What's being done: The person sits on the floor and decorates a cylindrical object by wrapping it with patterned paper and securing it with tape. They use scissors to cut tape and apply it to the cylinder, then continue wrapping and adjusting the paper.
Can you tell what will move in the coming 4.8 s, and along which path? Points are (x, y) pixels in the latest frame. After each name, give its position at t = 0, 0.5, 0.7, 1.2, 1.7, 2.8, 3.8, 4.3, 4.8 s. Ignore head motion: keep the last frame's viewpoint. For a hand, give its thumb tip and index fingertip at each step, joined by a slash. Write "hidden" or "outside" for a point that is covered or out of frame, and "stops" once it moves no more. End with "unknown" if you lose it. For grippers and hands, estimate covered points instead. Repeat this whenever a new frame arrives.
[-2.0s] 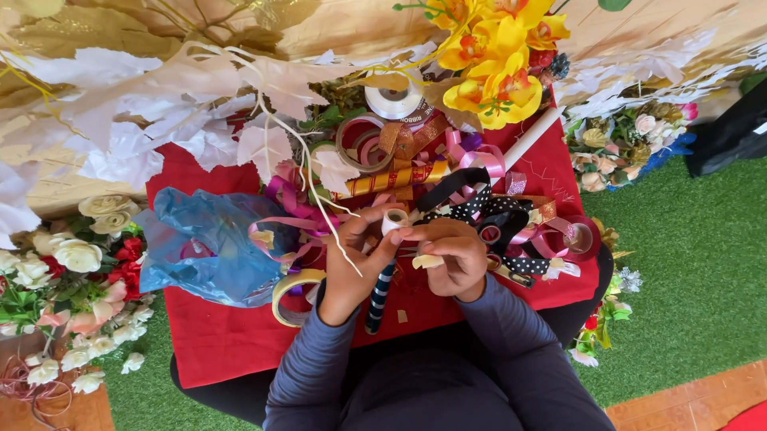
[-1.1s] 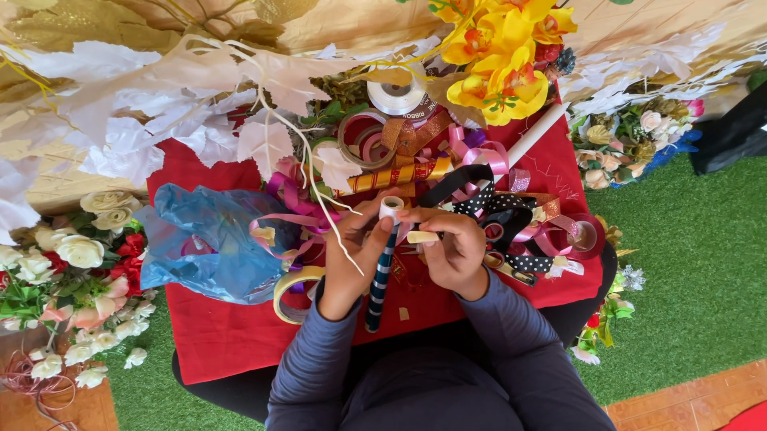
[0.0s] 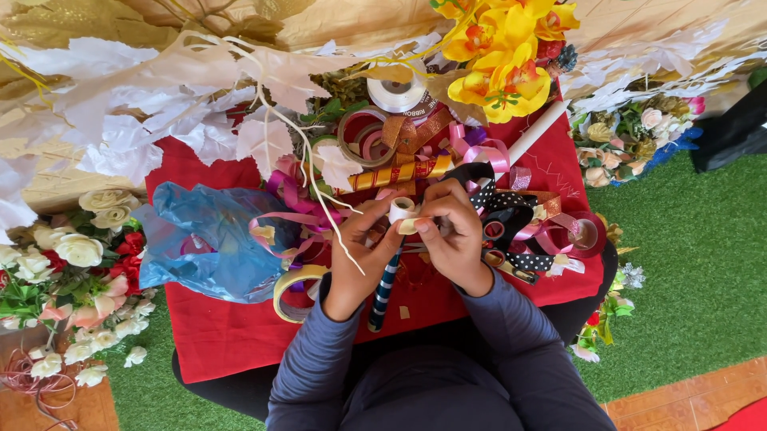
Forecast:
small piece of masking tape: (411, 225) (432, 220) (428, 217) (423, 217) (425, 216) (416, 235) (408, 223) stops
right hand: (421, 216)/(418, 218) (431, 214)/(430, 214) (424, 212)/(435, 215) (429, 210)/(429, 207) (425, 213)/(422, 200) (413, 227)/(416, 222) (413, 219)/(419, 215) stops

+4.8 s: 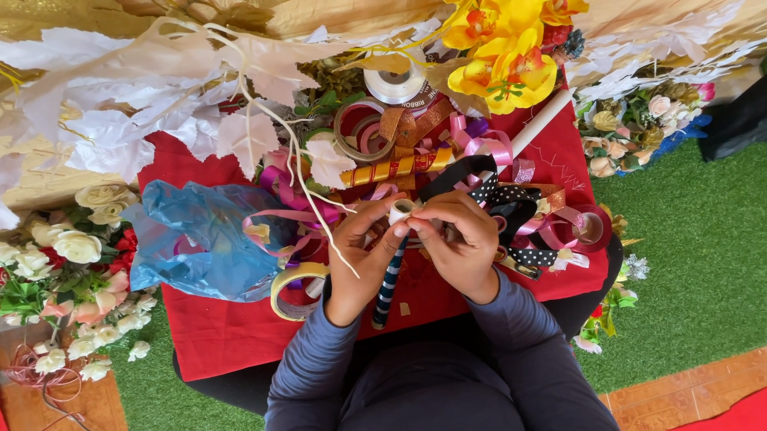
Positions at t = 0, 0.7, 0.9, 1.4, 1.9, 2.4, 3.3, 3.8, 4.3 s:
dark teal striped tube: (391, 265) (389, 273) (390, 274) (389, 278) (386, 279) (381, 277) (379, 275) (383, 276) (386, 275)
small piece of masking tape: (404, 219) (403, 230) (403, 235) (407, 242) (406, 239) (402, 243) (398, 237) (402, 238) (406, 241)
left hand: (407, 223)/(399, 195) (401, 223)/(412, 212) (398, 223)/(414, 214) (404, 225)/(424, 223) (400, 222)/(418, 220) (396, 222)/(418, 225) (390, 216)/(412, 223) (397, 216)/(418, 222) (400, 219)/(423, 229)
right hand: (412, 213)/(416, 210) (409, 224)/(411, 210) (405, 230)/(403, 216) (412, 239)/(406, 230) (403, 261)/(404, 227) (405, 246)/(404, 233) (407, 234)/(398, 224) (408, 233)/(406, 229) (412, 232)/(411, 234)

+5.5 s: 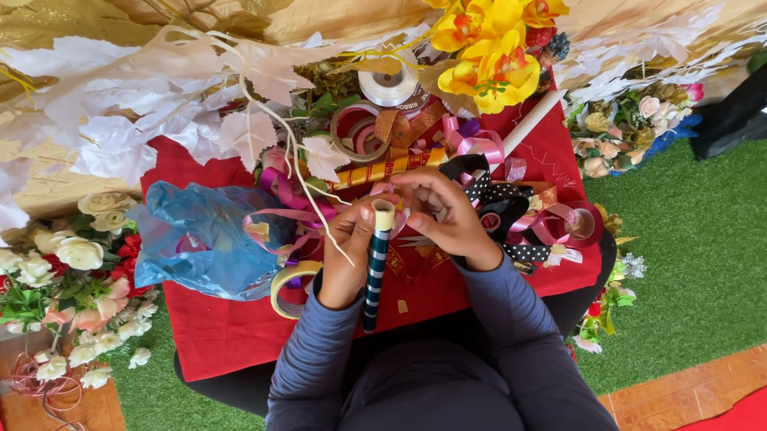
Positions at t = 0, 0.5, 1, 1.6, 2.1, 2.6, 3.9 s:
small piece of masking tape: (383, 220) (393, 228) (388, 225) (397, 225) (376, 222) (367, 218) (365, 209)
left hand: (369, 202)/(397, 200) (383, 206)/(409, 222) (386, 217)/(385, 201) (395, 217)/(392, 208) (358, 206)/(384, 201) (353, 200)/(361, 175) (362, 203)/(377, 193)
right hand: (404, 216)/(393, 172) (399, 231)/(387, 190) (414, 207)/(407, 180) (406, 206)/(406, 212) (398, 225)/(393, 222) (377, 262)/(372, 246) (375, 256)/(372, 237)

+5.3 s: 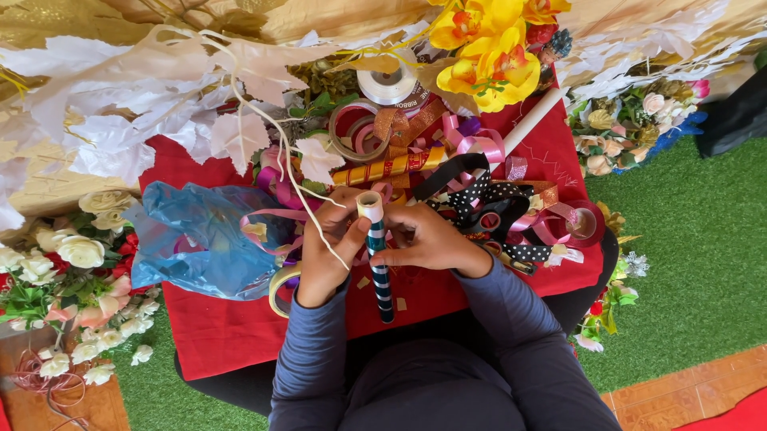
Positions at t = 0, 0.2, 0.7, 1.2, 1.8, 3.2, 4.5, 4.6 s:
dark teal striped tube: (378, 256) (379, 257) (381, 255) (380, 258) (380, 260) (381, 262) (402, 258) (400, 257)
small piece of masking tape: (361, 210) hidden hidden hidden hidden hidden (390, 227) (388, 227)
left hand: (370, 214)/(381, 194) (374, 217)/(382, 194) (369, 219)/(374, 179) (362, 216)/(376, 192) (360, 215)/(375, 198) (366, 222)/(379, 202) (402, 238)/(393, 196) (397, 236)/(395, 197)
right hand: (373, 259)/(371, 238) (374, 259)/(373, 238) (375, 257)/(375, 238) (374, 260)/(375, 242) (374, 263)/(377, 245) (378, 267)/(377, 247) (399, 234)/(385, 212) (395, 234)/(386, 218)

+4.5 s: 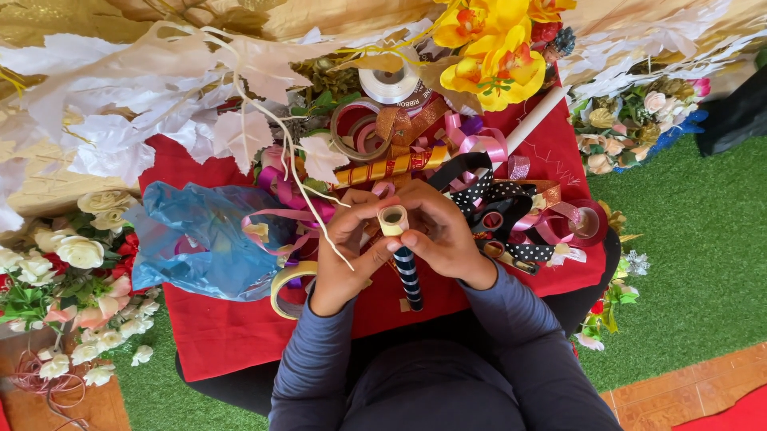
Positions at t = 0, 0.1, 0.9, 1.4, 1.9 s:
dark teal striped tube: (404, 259) (402, 259) (413, 249) stops
small piece of masking tape: (392, 227) (390, 228) (410, 209) (411, 206) hidden
left hand: (404, 239)/(395, 196) (399, 237)/(397, 198) (411, 242)/(404, 191) (421, 244)/(405, 222) (426, 247)/(401, 223)
right hand: (401, 235)/(386, 213) (397, 235)/(388, 219) (420, 214)/(408, 207) (436, 207)/(415, 170) (419, 238)/(424, 189)

